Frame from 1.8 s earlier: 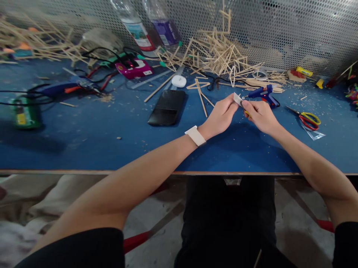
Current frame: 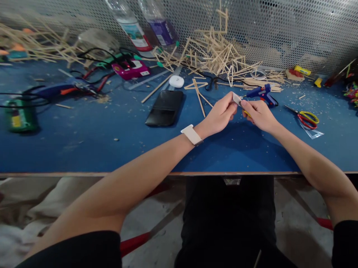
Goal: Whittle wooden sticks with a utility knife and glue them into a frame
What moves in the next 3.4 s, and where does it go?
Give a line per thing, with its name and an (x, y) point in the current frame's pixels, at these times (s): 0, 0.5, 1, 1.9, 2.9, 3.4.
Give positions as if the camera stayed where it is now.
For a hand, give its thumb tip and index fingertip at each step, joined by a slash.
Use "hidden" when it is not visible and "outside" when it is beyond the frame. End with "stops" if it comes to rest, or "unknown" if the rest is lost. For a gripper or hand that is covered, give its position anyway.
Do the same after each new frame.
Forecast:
right hand: (239, 97)/(246, 117) (238, 96)/(246, 117) (238, 93)/(247, 116) (238, 93)/(245, 115) (238, 96)/(245, 117) (235, 90)/(245, 113)

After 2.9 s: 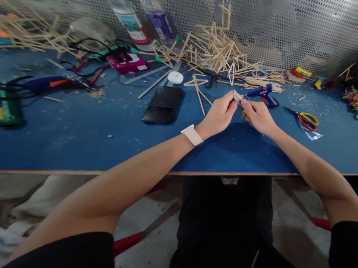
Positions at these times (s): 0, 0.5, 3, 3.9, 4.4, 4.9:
yellow utility knife: (244, 110) (246, 110) (246, 114) (247, 106) (244, 103) (247, 102)
left hand: (241, 98)/(236, 107) (243, 98)/(234, 107) (236, 99)/(233, 107) (215, 93)/(212, 88) (193, 96)/(151, 74) (192, 98)/(153, 77)

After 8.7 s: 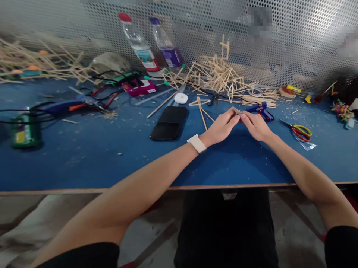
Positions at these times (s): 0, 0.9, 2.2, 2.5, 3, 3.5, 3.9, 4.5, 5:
yellow utility knife: (244, 117) (243, 121) (243, 119) (243, 119) (244, 121) (243, 117) (246, 120) (246, 110) (245, 106)
short wooden stick: hidden (233, 112) (237, 113) (238, 113) (238, 112) (238, 112) (238, 114) (225, 101) (228, 104)
left hand: (240, 114)/(238, 120) (237, 114)/(232, 120) (238, 116)/(236, 120) (241, 117)/(236, 121) (241, 116)/(237, 122) (240, 113)/(234, 119) (241, 116)/(236, 118) (227, 105)/(227, 109) (228, 105)/(230, 110)
right hand: (238, 113)/(244, 124) (237, 112)/(243, 124) (238, 112)/(243, 124) (237, 113)/(242, 125) (238, 113)/(242, 124) (240, 110)/(243, 123) (242, 128)/(243, 123) (241, 115)/(241, 105) (239, 111)/(243, 114)

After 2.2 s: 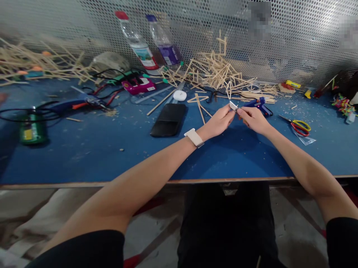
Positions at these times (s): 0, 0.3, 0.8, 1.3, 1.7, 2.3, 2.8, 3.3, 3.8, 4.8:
yellow utility knife: (241, 114) (241, 114) (242, 116) (240, 112) (244, 116) (244, 105) (243, 101) (239, 110) stops
short wooden stick: (235, 109) (236, 108) (236, 108) (235, 107) (236, 109) (223, 97) (226, 99) (230, 104) (232, 105) (233, 106)
left hand: (236, 112)/(234, 116) (238, 113)/(234, 117) (238, 112)/(235, 117) (238, 108)/(232, 114) (238, 111)/(234, 114) (225, 101)/(224, 105) (226, 101)/(227, 106) (233, 104)/(228, 111) (240, 106)/(231, 113) (242, 108)/(233, 114)
right hand: (235, 107)/(241, 120) (234, 108)/(240, 121) (235, 108)/(240, 120) (237, 105)/(241, 118) (241, 123)/(241, 119) (239, 110)/(239, 101) (236, 107)/(241, 110) (236, 115)/(238, 111) (235, 110)/(244, 119) (236, 109)/(244, 121)

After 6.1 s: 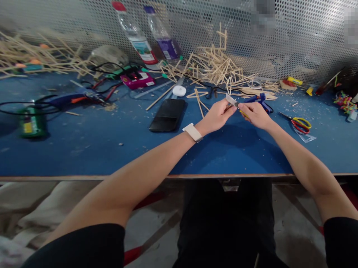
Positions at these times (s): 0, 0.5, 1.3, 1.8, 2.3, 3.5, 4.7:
yellow utility knife: (240, 109) (252, 105) (258, 111) (257, 109) (257, 100) (249, 101) (237, 110)
short wooden stick: (232, 103) hidden hidden (205, 131) hidden hidden (231, 108)
left hand: (242, 106)/(232, 111) (243, 111)/(219, 105) unknown
right hand: (236, 102)/(245, 117) (232, 115)/(238, 107) (241, 136)/(241, 133) (245, 136)/(246, 128) (243, 107)/(245, 108) (238, 96)/(243, 105) (230, 108)/(240, 120)

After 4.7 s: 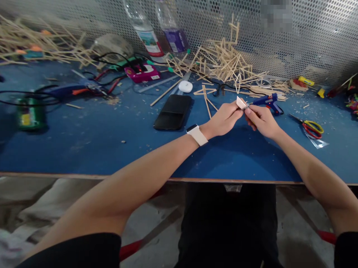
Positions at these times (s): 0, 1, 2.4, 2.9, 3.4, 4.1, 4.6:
left hand: (242, 110)/(239, 117) (250, 106)/(240, 116) (249, 103)/(240, 115) (244, 106)/(238, 114) (249, 102)/(239, 113) (248, 101)/(239, 112) (246, 109)/(239, 115)

